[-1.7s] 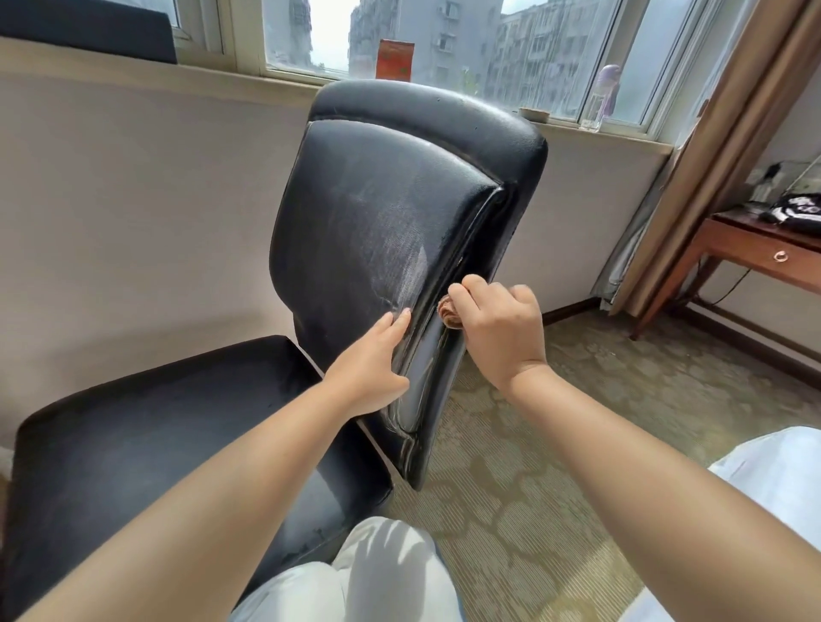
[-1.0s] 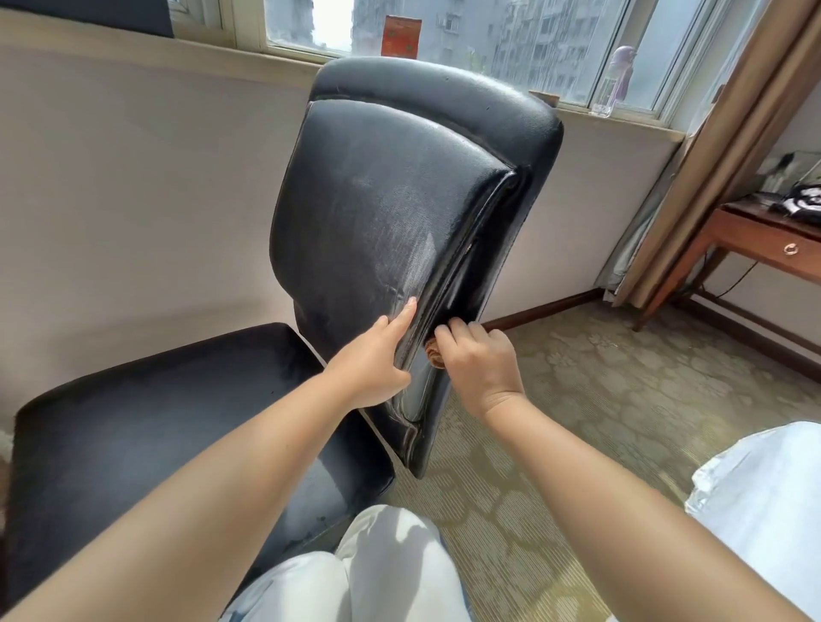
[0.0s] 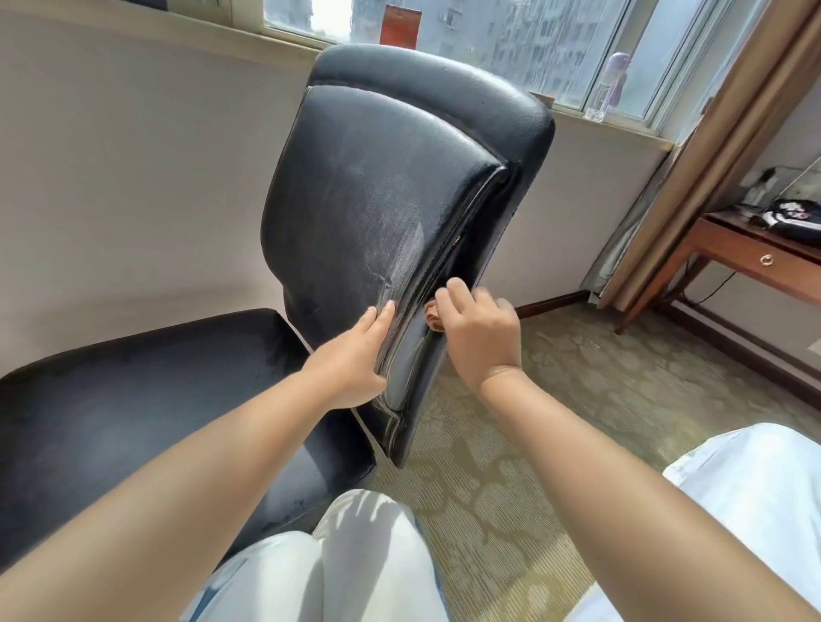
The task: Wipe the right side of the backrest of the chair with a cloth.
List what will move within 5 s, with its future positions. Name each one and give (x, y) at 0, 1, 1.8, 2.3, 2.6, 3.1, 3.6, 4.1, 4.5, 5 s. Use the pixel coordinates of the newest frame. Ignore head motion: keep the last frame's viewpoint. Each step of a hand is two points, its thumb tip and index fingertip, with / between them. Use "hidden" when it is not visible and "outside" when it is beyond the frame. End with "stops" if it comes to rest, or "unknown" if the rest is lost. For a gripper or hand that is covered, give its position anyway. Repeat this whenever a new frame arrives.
brown cloth: (434, 315) (441, 295) (432, 319) (417, 355) (435, 305) (415, 350) (437, 298) (430, 295) (413, 307) (407, 306)
left hand: (378, 376)/(391, 294) (373, 382)/(390, 298) (373, 372)/(383, 296) (372, 377)/(383, 300) (370, 376)/(383, 301) (372, 379)/(383, 301) (370, 380)/(384, 303) (370, 380)/(382, 304) (369, 379)/(382, 304) (360, 380)/(380, 308)
right hand: (467, 295)/(453, 303) (471, 286)/(457, 278) (464, 303)/(447, 310) (439, 339)/(430, 334) (466, 303)/(451, 292) (439, 348)/(430, 341) (465, 290)/(453, 288) (442, 307)/(440, 281) (417, 326)/(425, 291) (416, 320)/(417, 292)

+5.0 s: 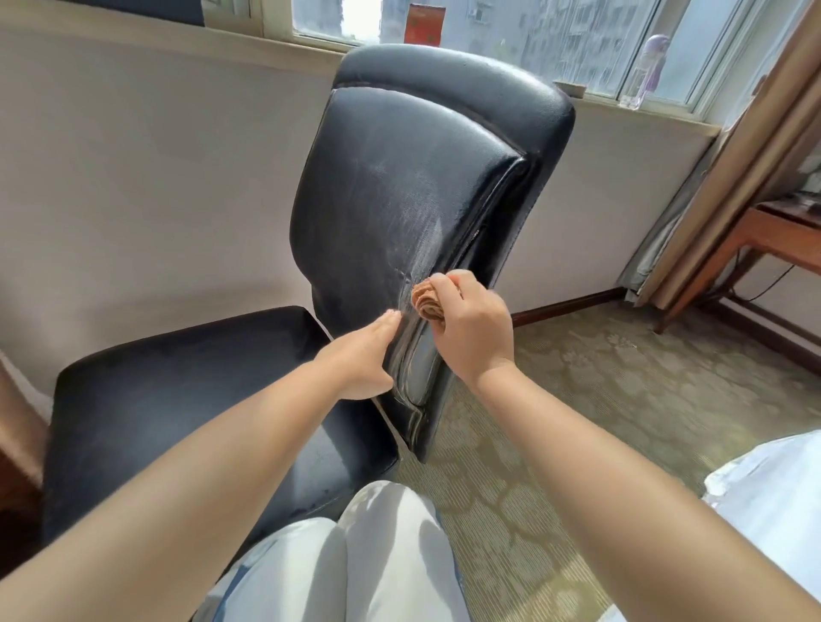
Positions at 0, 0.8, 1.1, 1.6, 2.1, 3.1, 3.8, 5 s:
brown cloth: (426, 300) (412, 310) (409, 323) (421, 298) (396, 358) (417, 326) (399, 378) (411, 379)
left hand: (381, 373)/(400, 303) (372, 386)/(393, 326) (371, 387)/(392, 327) (370, 388)/(390, 329) (362, 391)/(384, 331) (361, 371)/(388, 306) (355, 368)/(384, 306) (366, 341)/(401, 273)
right hand: (435, 315)/(436, 286) (431, 308)/(423, 294) (426, 325)/(420, 304) (439, 317)/(433, 285) (413, 362)/(405, 342) (434, 336)/(422, 309) (418, 363)/(407, 353) (432, 390)/(419, 360)

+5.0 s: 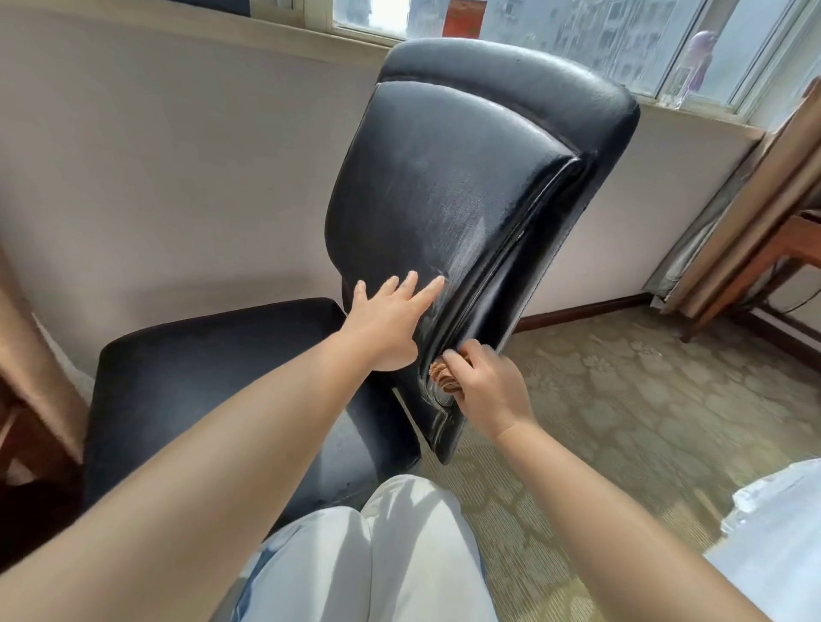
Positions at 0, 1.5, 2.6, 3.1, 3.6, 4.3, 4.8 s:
brown cloth: (444, 376) (446, 358) (446, 352) (450, 359) (444, 369) (441, 376) (438, 369)
left hand: (403, 335)/(440, 268) (459, 303)/(458, 233) (456, 288)/(451, 252) (453, 309)/(443, 259) (452, 309)/(432, 259) (452, 311)/(428, 264) (453, 316)/(426, 269)
right hand: (464, 387)/(453, 356) (458, 348)/(456, 337) (434, 350)/(451, 341) (438, 355)/(454, 346) (434, 365)/(447, 363) (431, 370)/(446, 366) (424, 372)/(443, 359)

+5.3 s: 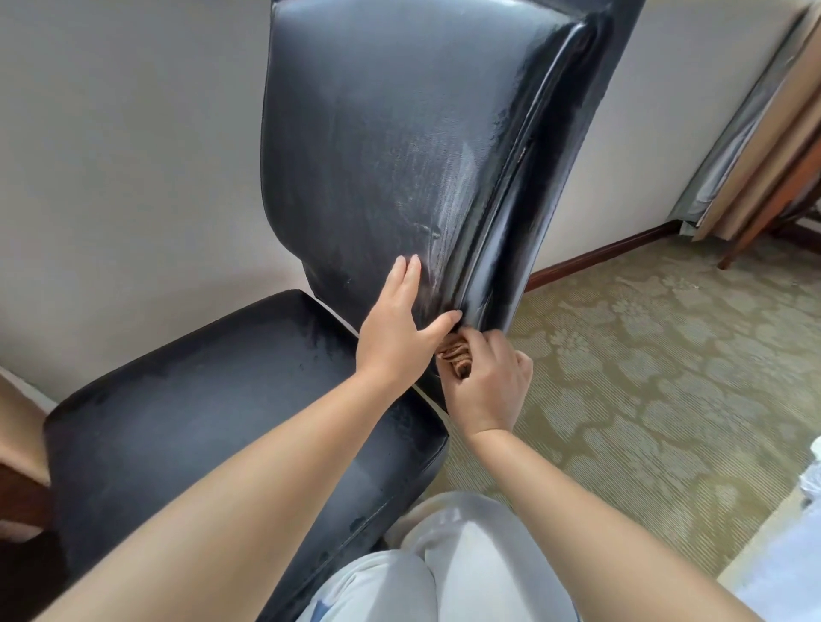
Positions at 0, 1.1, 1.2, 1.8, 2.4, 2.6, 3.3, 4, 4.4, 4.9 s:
brown cloth: (455, 355) (479, 330) (469, 360) (495, 275) (477, 338) (471, 352) (489, 316) (500, 297) (476, 341) (465, 390)
left hand: (456, 306)/(411, 246) (451, 316)/(413, 247) (450, 315)/(414, 246) (459, 315)/(410, 246) (459, 315)/(416, 242) (456, 315)/(414, 241) (449, 327)/(416, 252) (443, 328)/(415, 255) (448, 338)/(421, 261) (448, 349)/(422, 267)
right hand: (440, 357)/(459, 337) (497, 336)/(496, 309) (497, 361)/(488, 339) (524, 270)/(512, 249) (504, 335)/(496, 312) (502, 345)/(491, 333) (519, 323)/(511, 296) (530, 309)/(518, 272) (512, 333)/(496, 326) (498, 390)/(486, 382)

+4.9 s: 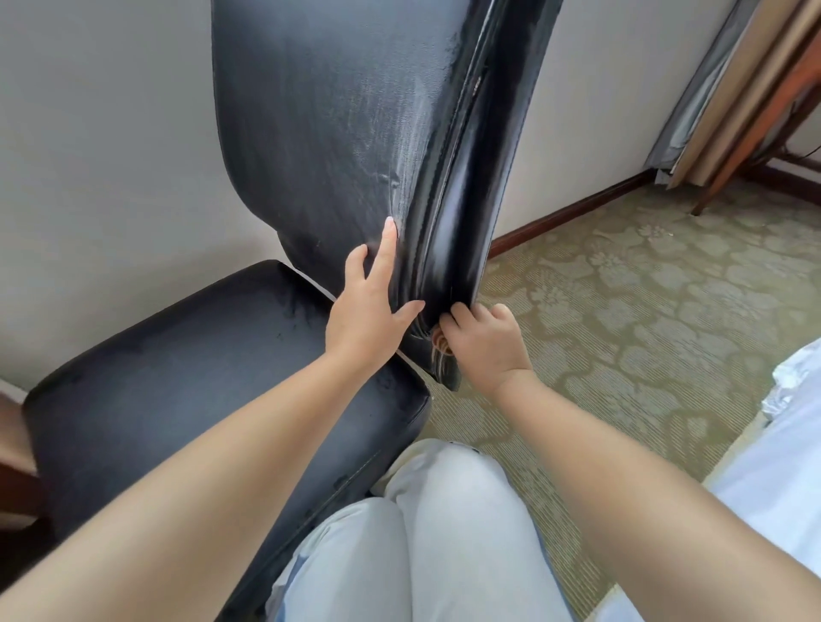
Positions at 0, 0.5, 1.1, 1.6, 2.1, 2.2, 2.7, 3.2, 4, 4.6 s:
brown cloth: (440, 340) (446, 293) (443, 305) (440, 328) (445, 340) (449, 334) (429, 340) (443, 352) (437, 352) (419, 347)
left hand: (418, 298)/(383, 214) (421, 296)/(385, 212) (422, 291)/(382, 223) (417, 300)/(383, 231) (415, 304)/(385, 231) (411, 304)/(384, 233) (371, 319)/(385, 243) (376, 333)/(385, 246) (386, 347)/(393, 261) (376, 347)/(391, 260)
right hand: (472, 337)/(459, 330) (477, 276)/(464, 268) (470, 291)/(455, 277) (461, 323)/(450, 306) (470, 326)/(456, 318) (471, 319)/(456, 308) (451, 315)/(435, 317) (476, 344)/(454, 337) (459, 341)/(453, 340) (433, 337)/(432, 327)

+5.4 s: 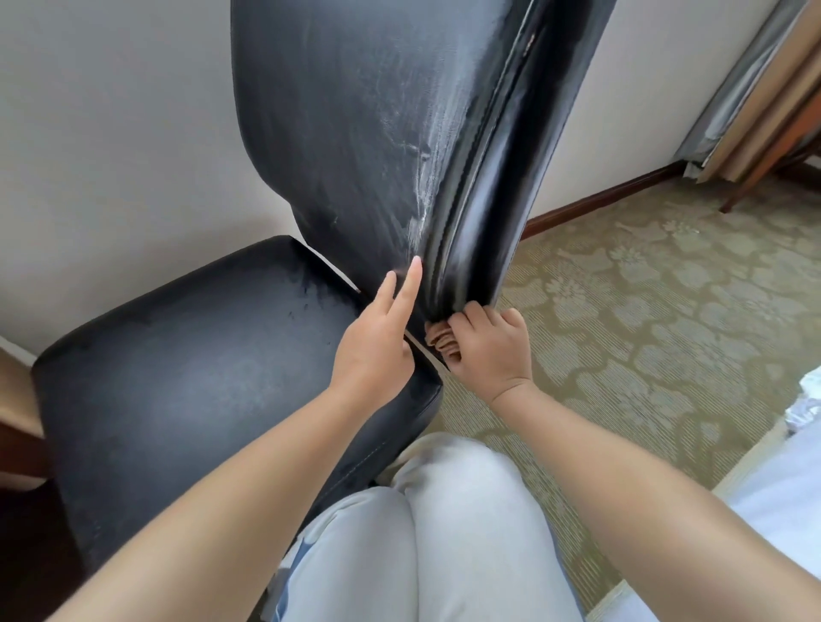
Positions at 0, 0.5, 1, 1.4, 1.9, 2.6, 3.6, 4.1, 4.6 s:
brown cloth: (443, 340) (447, 337) (441, 326) (452, 342) (456, 366) (457, 340) (460, 339) (454, 348) (461, 354)
left hand: (387, 342)/(416, 252) (386, 347)/(416, 265) (380, 352)/(410, 271) (393, 351)/(420, 270) (396, 351)/(430, 272) (408, 354)/(433, 271) (408, 346)/(433, 261) (410, 346)/(434, 263) (412, 357)/(429, 277)
right hand: (450, 332)/(461, 330) (459, 342)/(469, 335) (438, 328)/(463, 319) (484, 339)/(471, 332) (478, 354)/(474, 351) (474, 320)/(467, 314) (485, 342)/(474, 321) (464, 377)/(466, 335) (487, 366)/(480, 330)

